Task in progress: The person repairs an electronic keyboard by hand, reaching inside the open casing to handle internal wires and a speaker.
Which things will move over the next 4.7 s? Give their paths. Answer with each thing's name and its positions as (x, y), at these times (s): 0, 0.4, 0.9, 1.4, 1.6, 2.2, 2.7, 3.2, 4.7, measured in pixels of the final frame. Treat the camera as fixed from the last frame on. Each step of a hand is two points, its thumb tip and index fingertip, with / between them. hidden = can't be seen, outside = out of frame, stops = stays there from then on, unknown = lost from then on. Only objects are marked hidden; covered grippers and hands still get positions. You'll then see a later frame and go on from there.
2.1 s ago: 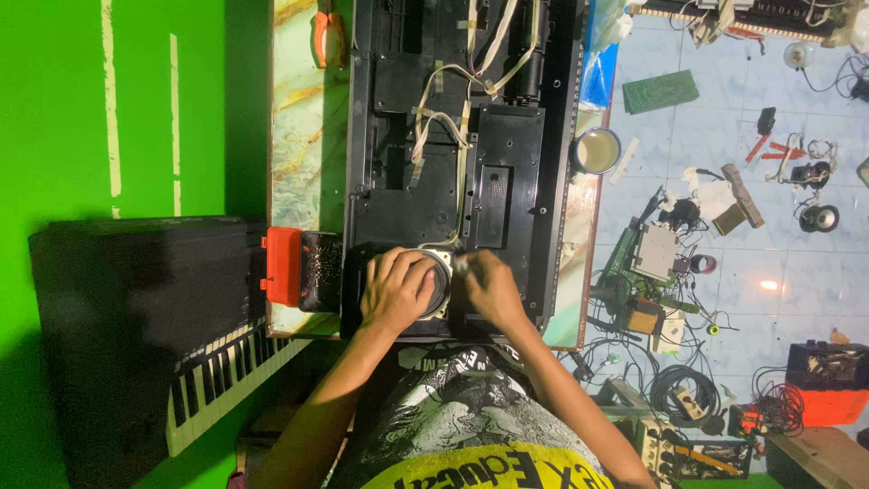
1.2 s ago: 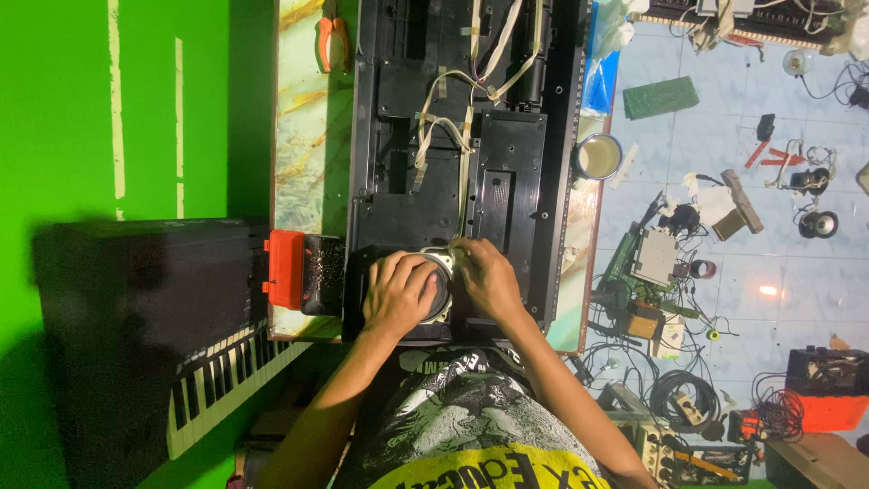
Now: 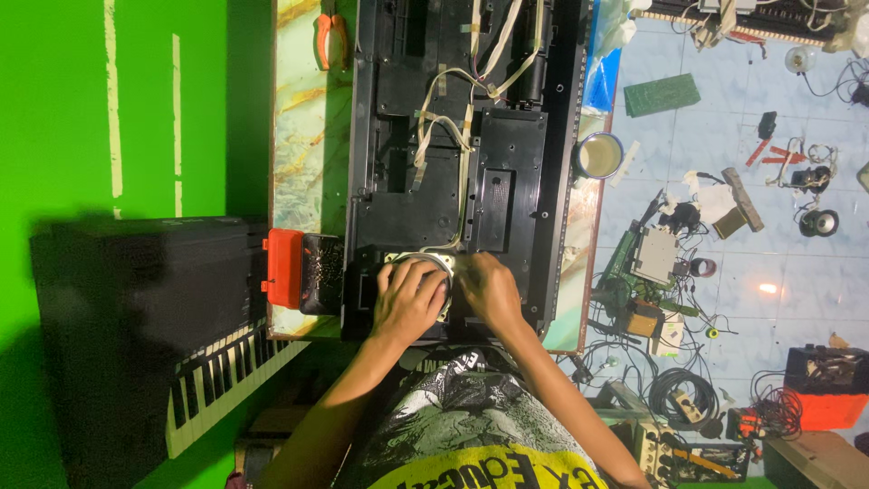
small grey wiping cloth: (460, 265) (463, 279) (467, 261) (465, 244) (464, 250) (462, 261) stops
left hand: (441, 286)/(442, 273) (441, 285)/(442, 274) (443, 282)/(441, 270) (455, 256)/(455, 243) (455, 256)/(455, 242) (452, 254)/(454, 244) (451, 272)/(449, 258) (451, 286)/(448, 271) (453, 278)/(450, 265)
right hand: (460, 275)/(462, 262) (468, 288)/(465, 275) (464, 275)/(468, 265) (465, 257)/(467, 249) (464, 264)/(468, 259) (464, 279)/(466, 268) stops

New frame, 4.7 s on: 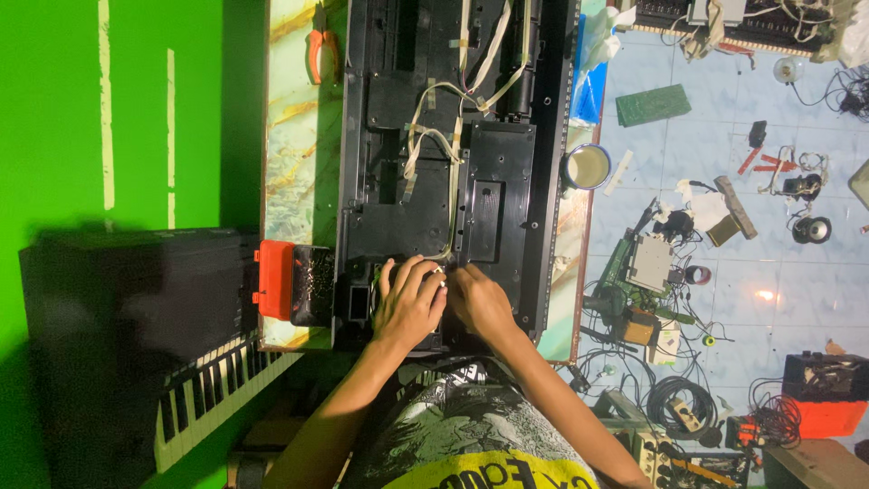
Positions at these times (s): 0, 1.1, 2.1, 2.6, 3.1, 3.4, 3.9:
small grey wiping cloth: (452, 276) (452, 295) (449, 314) (452, 298) (451, 302) (451, 305) (453, 263)
left hand: (442, 290)/(439, 277) (437, 324)/(431, 312) (440, 319)/(436, 307) (442, 317)/(435, 304) (443, 315)/(436, 303) (442, 306)/(435, 294) (440, 286)/(434, 270)
right hand: (451, 291)/(454, 281) (453, 313)/(455, 304) (448, 334)/(452, 319) (453, 315)/(455, 301) (452, 317)/(455, 304) (448, 322)/(457, 313) (454, 274)/(455, 265)

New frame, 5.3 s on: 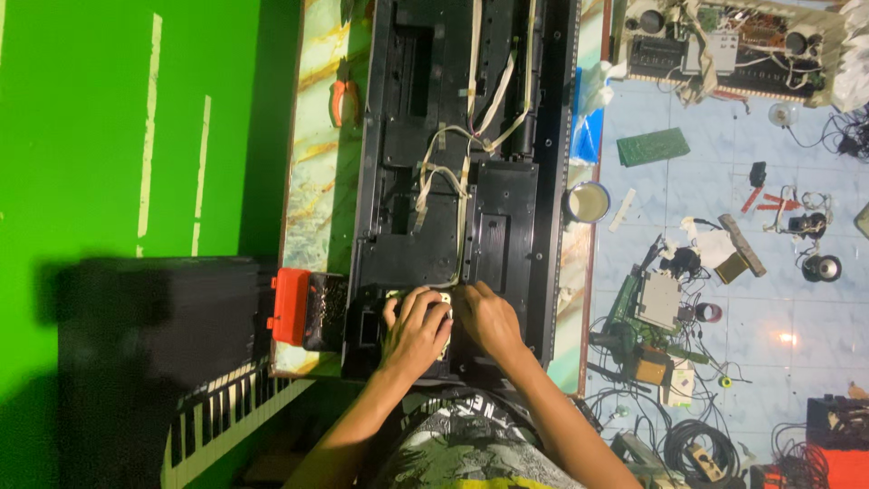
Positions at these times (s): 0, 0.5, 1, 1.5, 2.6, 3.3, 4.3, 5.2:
small grey wiping cloth: (458, 292) (459, 341) (454, 354) (458, 349) (449, 353) (437, 367) (436, 361) (444, 374)
left hand: (449, 323)/(447, 310) (437, 351)/(437, 342) (438, 356)/(436, 345) (438, 358)/(437, 346) (427, 365)/(431, 351) (425, 368)/(428, 358) (422, 370)/(426, 361) (429, 384)/(431, 378)
right hand: (461, 308)/(464, 297) (459, 354)/(457, 343) (454, 368)/(457, 354) (463, 356)/(462, 349) (450, 356)/(455, 348) (444, 371)/(450, 366) (440, 375)/(446, 362) (451, 385)/(452, 376)

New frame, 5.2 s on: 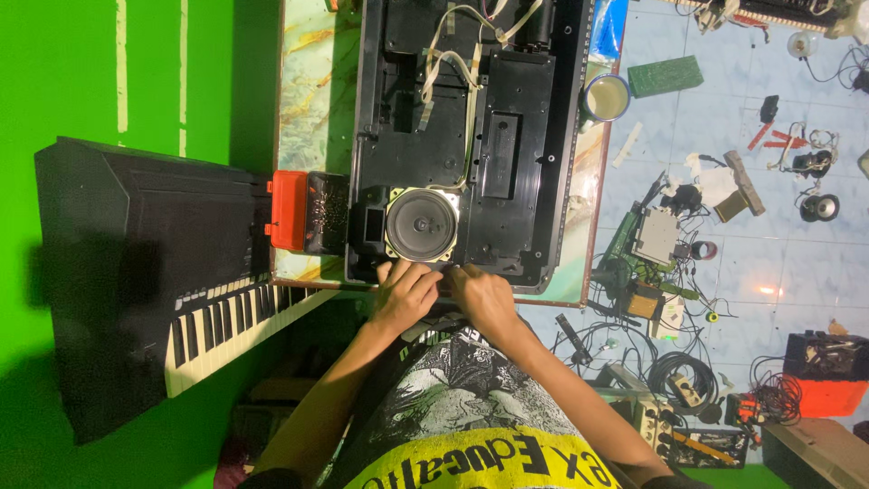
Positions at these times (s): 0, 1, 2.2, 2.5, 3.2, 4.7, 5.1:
small grey wiping cloth: (449, 276) (449, 275) (470, 250) (467, 256) (460, 255) (458, 267) (445, 278)
left hand: (435, 283)/(437, 277) (434, 284)/(437, 278) (447, 275)/(449, 269) (446, 277)/(447, 271) (443, 277)/(446, 270) (446, 269)/(447, 262) (426, 273)/(429, 266)
right hand: (457, 286)/(457, 278) (455, 281)/(451, 271) (472, 255)/(472, 246) (474, 262)/(469, 256) (459, 294)/(466, 269) (459, 285)/(456, 272) (452, 292)/(447, 281)

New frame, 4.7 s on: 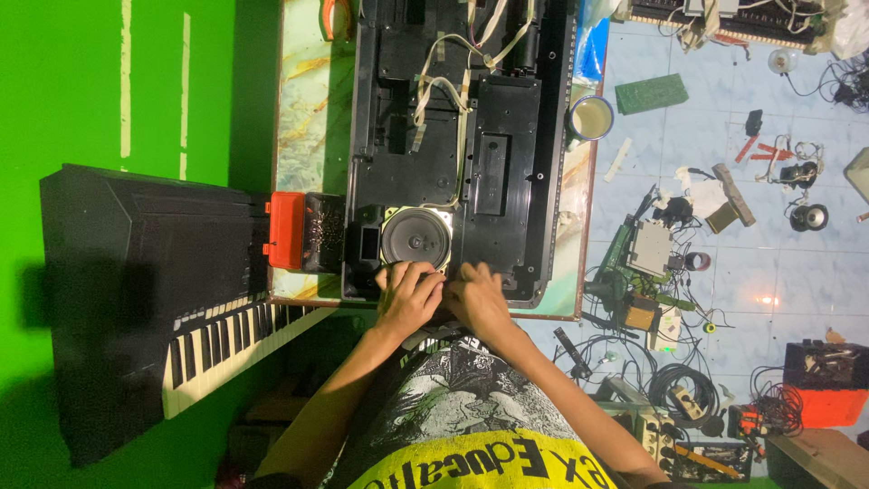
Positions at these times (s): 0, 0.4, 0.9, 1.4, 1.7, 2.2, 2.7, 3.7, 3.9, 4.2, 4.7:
small grey wiping cloth: (452, 283) (440, 294) (440, 275) (430, 291) (406, 288) (400, 288) (420, 287) (413, 290) (397, 289) (427, 288) (432, 288)
left hand: (440, 285)/(441, 278) (421, 290)/(423, 282) (412, 285)/(411, 275) (401, 291)/(398, 284) (396, 292)/(395, 285) (391, 296)/(392, 284) (400, 298)/(397, 286) (392, 299)/(394, 290) (393, 294)/(396, 283) (391, 295)/(392, 286) (405, 296)/(404, 290)
right hand: (453, 300)/(450, 288) (446, 308)/(442, 297) (444, 282)/(443, 273) (432, 298)/(434, 289) (411, 292)/(413, 284) (405, 296)/(405, 286) (427, 297)/(423, 284) (422, 303)/(417, 285) (402, 307)/(398, 289) (426, 302)/(425, 287) (433, 302)/(433, 285)

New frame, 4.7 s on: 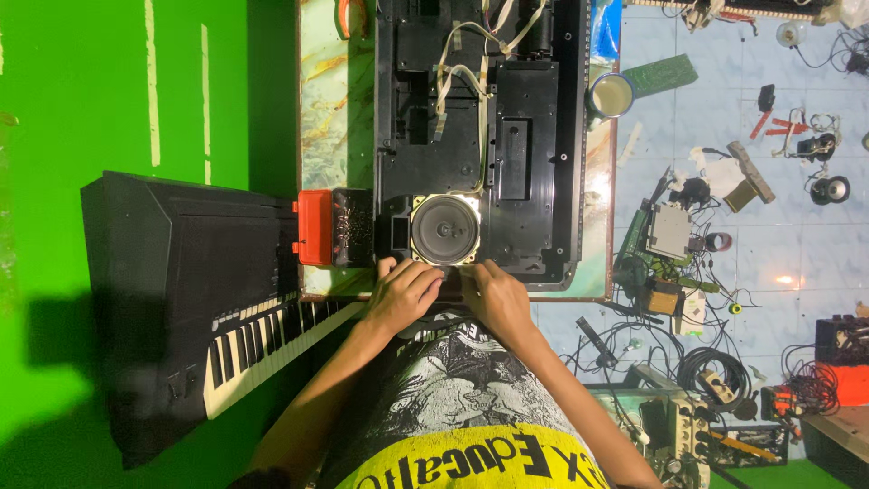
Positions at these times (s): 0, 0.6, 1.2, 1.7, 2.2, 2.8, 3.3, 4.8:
small grey wiping cloth: (466, 273) (478, 277) (479, 279) (479, 277) (476, 276) (476, 274) (473, 276) (421, 271)
left hand: (439, 282)/(438, 276) (459, 284)/(457, 275) (452, 287)/(449, 280) (436, 289)/(434, 284) (444, 288)/(442, 285) (455, 284)/(454, 279) (453, 279)/(452, 276) (407, 278)/(406, 272)
right hand: (468, 286)/(467, 270) (480, 284)/(479, 277) (483, 294)/(482, 283) (473, 297)/(480, 287) (475, 288)/(479, 284) (481, 285)/(480, 280) (478, 284)/(483, 279) (426, 281)/(429, 273)

